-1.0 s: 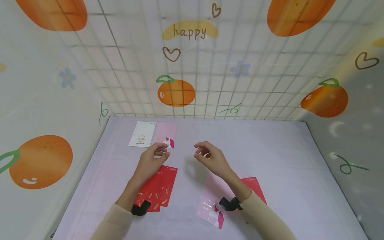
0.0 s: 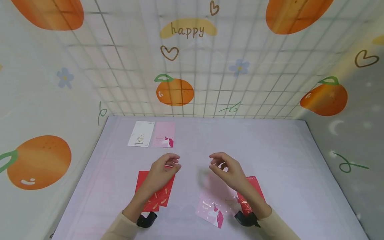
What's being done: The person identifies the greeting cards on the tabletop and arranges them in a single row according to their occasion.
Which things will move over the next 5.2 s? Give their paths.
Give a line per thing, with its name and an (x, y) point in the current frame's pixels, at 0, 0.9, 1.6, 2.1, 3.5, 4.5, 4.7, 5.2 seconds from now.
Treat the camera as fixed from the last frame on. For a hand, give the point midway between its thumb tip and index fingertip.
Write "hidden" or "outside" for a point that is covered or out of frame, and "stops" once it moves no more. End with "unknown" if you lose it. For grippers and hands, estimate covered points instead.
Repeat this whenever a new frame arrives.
pink unicorn greeting card: (213, 206) (213, 206) (213, 206) (213, 206) (207, 198) stops
left hand: (179, 162) (196, 170) (207, 177) (209, 180) (200, 176) (196, 176) stops
right hand: (208, 162) (222, 168) (224, 174) (223, 178) (221, 179) (215, 178) stops

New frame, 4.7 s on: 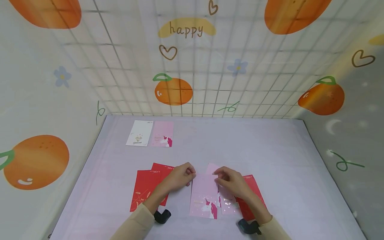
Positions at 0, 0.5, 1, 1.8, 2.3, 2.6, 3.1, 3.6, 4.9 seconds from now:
pink unicorn greeting card: (204, 196) (204, 196) (204, 195) (205, 189) (206, 179) (206, 174) (205, 173) (203, 169) (198, 159)
left hand: (194, 175) (194, 175) (194, 174) (194, 174) (194, 178) (194, 181) (193, 181) (191, 178) (187, 168)
right hand: (213, 178) (213, 178) (213, 176) (215, 170) (217, 161) (218, 157) (216, 155) (212, 159) (210, 165)

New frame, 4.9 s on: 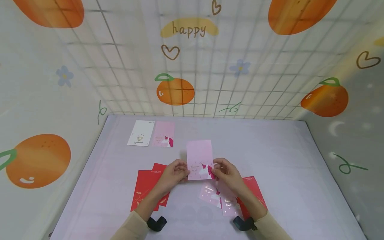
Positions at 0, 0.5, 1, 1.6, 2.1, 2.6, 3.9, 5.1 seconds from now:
pink unicorn greeting card: (200, 160) (199, 157) (197, 155) (189, 137) (185, 130) (184, 132) stops
left hand: (188, 168) (187, 164) (185, 161) (177, 143) (173, 135) (173, 137) (174, 139) (178, 146)
right hand: (211, 166) (211, 163) (208, 161) (201, 143) (194, 136) (193, 137) (193, 138) (209, 147)

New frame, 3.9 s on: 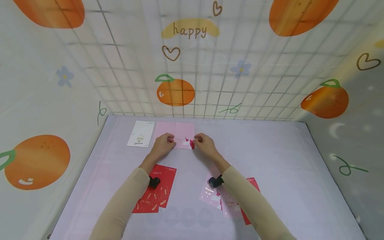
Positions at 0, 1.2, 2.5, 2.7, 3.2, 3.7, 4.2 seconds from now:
left hand: (174, 140) (178, 147) (184, 167) (188, 167) (194, 165) (206, 164) (210, 168)
right hand: (193, 139) (210, 148) (223, 170) (226, 170) (231, 171) (231, 172) (229, 174)

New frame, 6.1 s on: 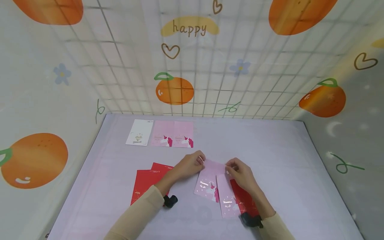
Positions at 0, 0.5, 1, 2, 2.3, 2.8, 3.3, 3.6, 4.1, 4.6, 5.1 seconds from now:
pink unicorn greeting card: (210, 181) (207, 176) (206, 172) (204, 170) (200, 161) (197, 155) (198, 155) (198, 155) (202, 150) (204, 143) (205, 134)
left hand: (204, 163) (201, 159) (197, 160) (190, 170) (187, 164) (185, 160) (185, 160) (185, 160) (190, 155) (192, 149) (193, 139)
right hand: (224, 166) (221, 163) (222, 160) (221, 158) (217, 157) (210, 162) (210, 163) (209, 162) (213, 157) (215, 150) (216, 140)

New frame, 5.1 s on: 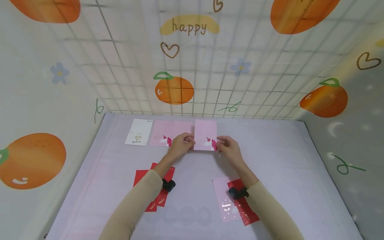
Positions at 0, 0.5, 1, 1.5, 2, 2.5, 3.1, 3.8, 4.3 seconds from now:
left hand: (193, 140) (192, 138) (192, 139) (193, 139) (194, 140) (193, 140) (196, 139) (199, 151) (199, 162)
right hand: (216, 141) (214, 138) (213, 139) (213, 139) (213, 139) (213, 139) (212, 140) (216, 147) (222, 155)

